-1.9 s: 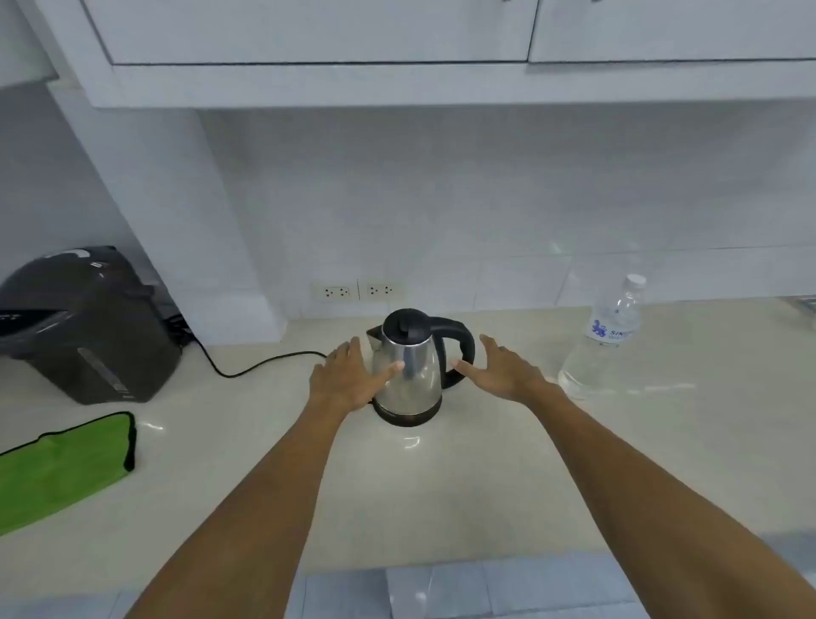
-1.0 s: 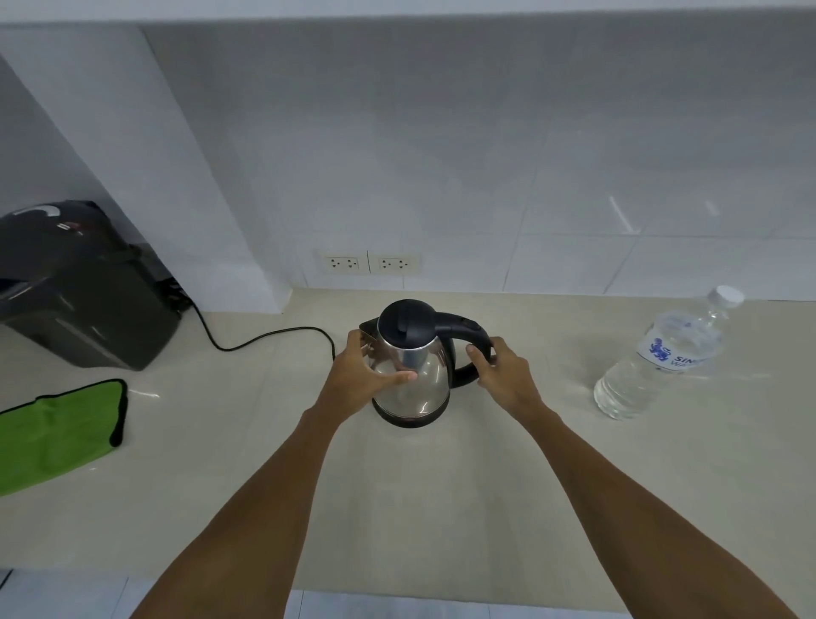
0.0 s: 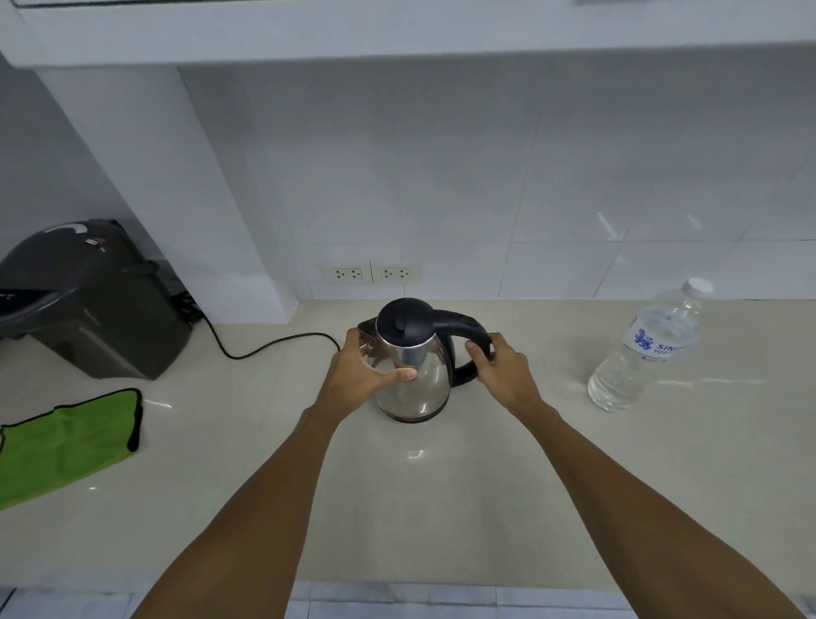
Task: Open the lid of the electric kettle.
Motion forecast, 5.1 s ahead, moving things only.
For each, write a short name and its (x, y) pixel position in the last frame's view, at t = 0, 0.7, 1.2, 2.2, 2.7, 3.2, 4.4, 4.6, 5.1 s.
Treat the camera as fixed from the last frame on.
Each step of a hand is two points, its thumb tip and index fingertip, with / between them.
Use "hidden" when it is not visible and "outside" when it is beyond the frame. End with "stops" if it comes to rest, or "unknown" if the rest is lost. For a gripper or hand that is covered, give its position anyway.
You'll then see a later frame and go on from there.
steel electric kettle: (412, 368) (395, 461) (391, 469) (386, 473) (387, 471) (389, 470) (393, 463) stops
black kettle lid: (407, 322) (386, 415) (383, 428) (364, 438) (367, 432) (369, 430) (385, 418) (396, 411) (425, 410)
left hand: (415, 374)/(379, 334) (391, 487)/(354, 424) (390, 497)/(350, 436) stops
right hand: (472, 343)/(479, 344) (465, 441)/(473, 439) (457, 452)/(467, 450) (362, 419)/(388, 389) (368, 421)/(389, 393) (376, 418)/(392, 393) (394, 402)/(393, 386) (411, 401)/(402, 384) (448, 405)/(430, 379)

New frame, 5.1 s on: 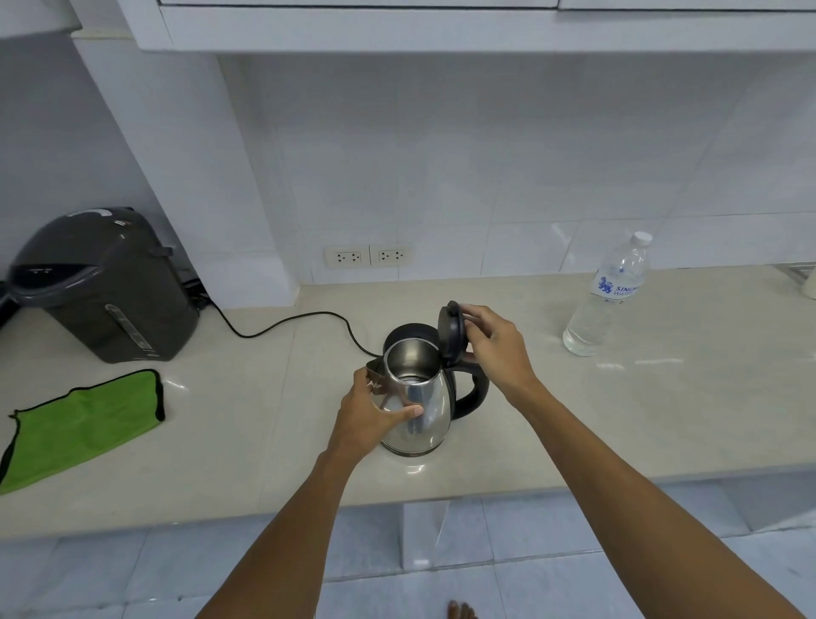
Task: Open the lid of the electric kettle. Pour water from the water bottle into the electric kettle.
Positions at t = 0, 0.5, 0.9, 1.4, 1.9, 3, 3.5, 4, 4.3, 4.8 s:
black kettle lid: (451, 332) (471, 333) (480, 341) stops
clear plastic water bottle: (607, 297) (607, 297) (607, 297) (607, 297) (607, 297) (616, 293) (614, 293) (616, 306) (633, 338) (559, 422)
left hand: (424, 409)/(382, 373) (424, 410)/(383, 373) (423, 411)/(384, 374) (417, 400)/(370, 353) (551, 379)/(506, 302) (632, 310)/(591, 293) (626, 313)/(600, 292) (632, 323)/(605, 300) (651, 364)/(620, 329) (586, 454)/(558, 392)
right hand: (470, 325)/(455, 306) (485, 339)/(477, 318) (492, 349)/(490, 333) (524, 346)/(519, 335) (589, 377)/(606, 334) (635, 227)/(645, 232) (623, 228)/(642, 231) (645, 235)/(647, 235) (668, 242)/(691, 251) (612, 299)/(635, 311)

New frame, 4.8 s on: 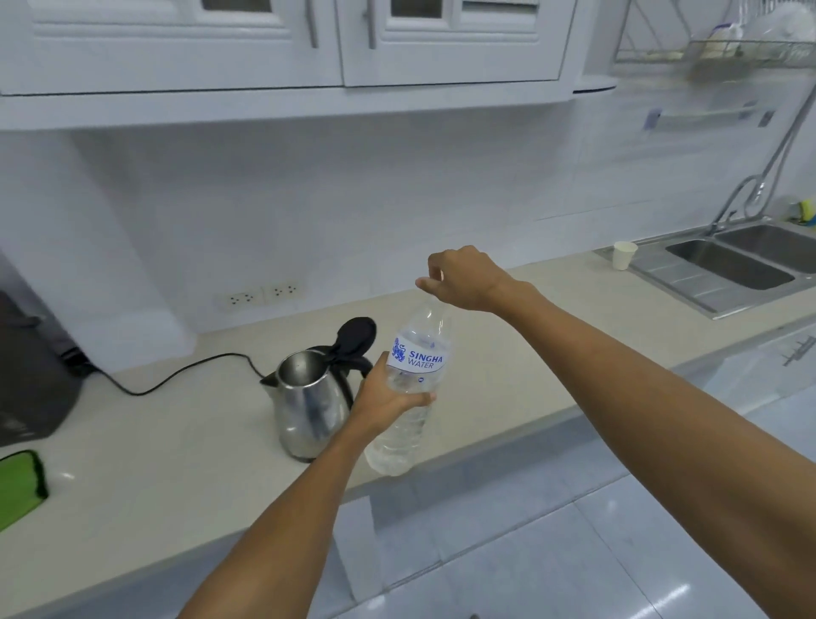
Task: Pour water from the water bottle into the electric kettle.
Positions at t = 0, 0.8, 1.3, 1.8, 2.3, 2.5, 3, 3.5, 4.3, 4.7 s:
clear plastic water bottle: (412, 379) (223, 422) (196, 433) (200, 424) (193, 421) (193, 422) (196, 420) stops
white bottle cap: hidden (298, 298) (322, 296) (335, 296) (336, 296) (334, 295) (332, 296) (333, 296) (330, 302) (331, 310)
left hand: (437, 399)/(414, 360) (240, 445)/(227, 401) (210, 453)/(195, 402) (212, 442)/(194, 379) (201, 439)/(187, 375) (201, 441)/(189, 381) (206, 440)/(193, 381) (207, 443)/(196, 387) stops
right hand: (421, 277)/(442, 284) (293, 303)/(286, 296) (317, 295)/(311, 292) (332, 296)/(325, 292) (332, 297)/(326, 291) (330, 298)/(323, 291) (330, 297)/(322, 292) (330, 297)/(322, 291) (328, 306)/(320, 299) (330, 311)/(323, 305)

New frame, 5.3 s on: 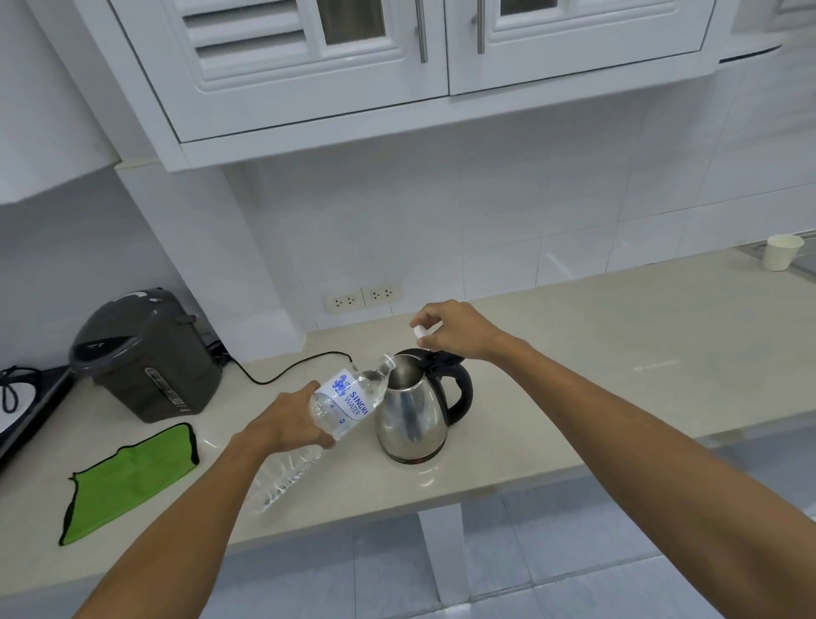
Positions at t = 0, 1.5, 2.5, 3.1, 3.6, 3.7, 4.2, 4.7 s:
clear plastic water bottle: (324, 424) (405, 432) (532, 403) (567, 305) stops
white bottle cap: (421, 331) hidden (548, 324) (576, 247) stops
left hand: (335, 448)/(324, 404) (428, 454)/(413, 401) (561, 418)/(522, 383) (588, 314)/(558, 297) (590, 308)/(557, 293) (591, 310)/(559, 293) (579, 319)/(543, 299) (590, 337)/(548, 303)
right hand: (421, 342)/(414, 329) (437, 325)/(463, 327) (515, 376)/(539, 335) (558, 286)/(571, 264) (563, 283)/(573, 258) (566, 285)/(575, 262) (584, 310)/(597, 271) (592, 348)/(603, 296)

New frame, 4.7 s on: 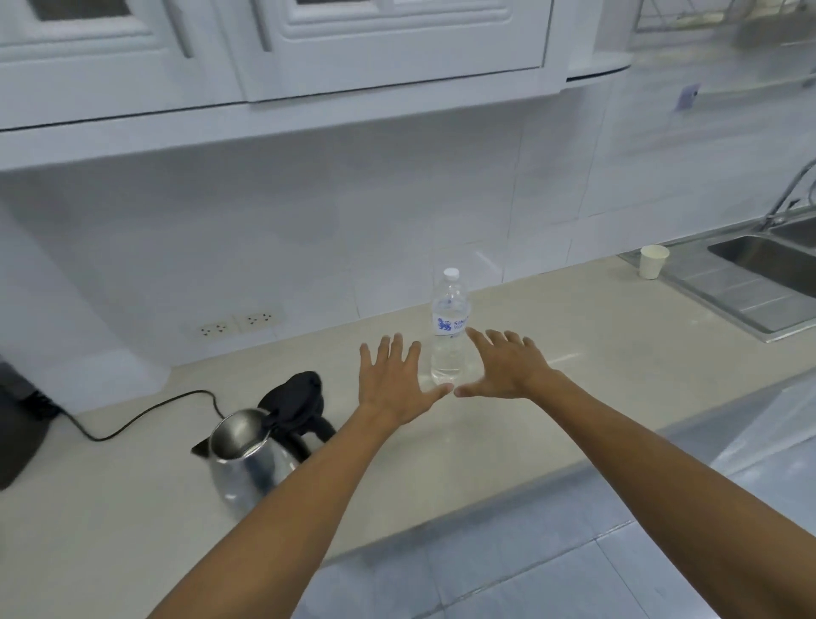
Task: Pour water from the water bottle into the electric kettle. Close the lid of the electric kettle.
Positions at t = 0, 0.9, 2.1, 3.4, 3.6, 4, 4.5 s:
black kettle lid: (296, 400) (297, 399) (229, 423) (233, 432) (233, 432) (234, 432) (243, 431)
left hand: (449, 381)/(412, 339) (265, 460)/(218, 404) (238, 478)/(208, 443) (241, 478)/(210, 443) (241, 478)/(211, 443) stops
right hand: (452, 392)/(470, 329) (286, 441)/(306, 362) (227, 456)/(211, 400) (233, 467)/(219, 419) (232, 467)/(220, 418) (244, 458)/(251, 395) (308, 440)/(316, 419)

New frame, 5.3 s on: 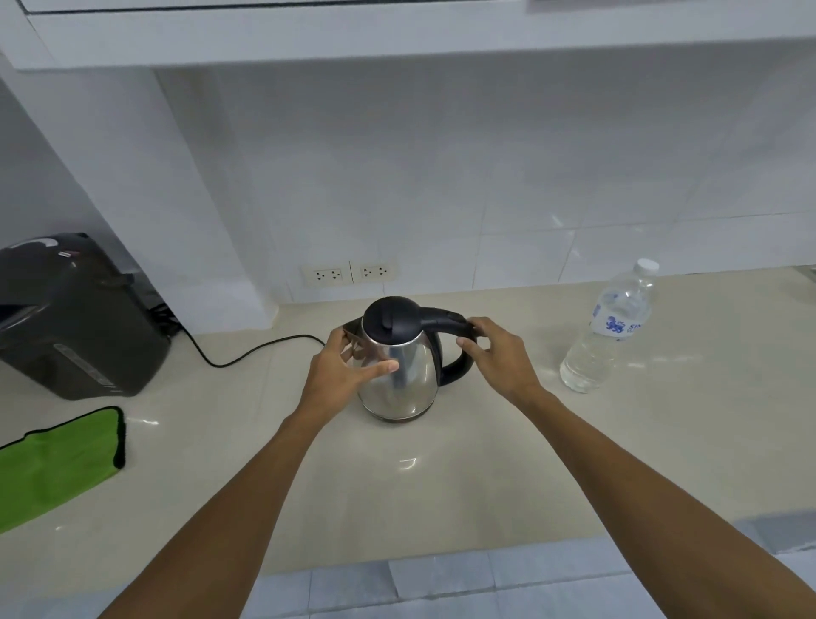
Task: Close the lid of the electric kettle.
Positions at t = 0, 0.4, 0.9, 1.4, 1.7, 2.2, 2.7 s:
steel electric kettle: (398, 368) (397, 339) (404, 345) (405, 350) stops
black kettle lid: (393, 319) (389, 298) (399, 304) stops
left hand: (397, 366)/(366, 329) (394, 333)/(365, 306) (403, 340)/(374, 313) (404, 345)/(372, 318) stops
right hand: (462, 339)/(464, 327) (450, 313)/(452, 303) (457, 321)/(461, 311) (462, 323)/(460, 316) (462, 295)/(460, 318) (459, 301)/(461, 317) (457, 298)/(456, 307)

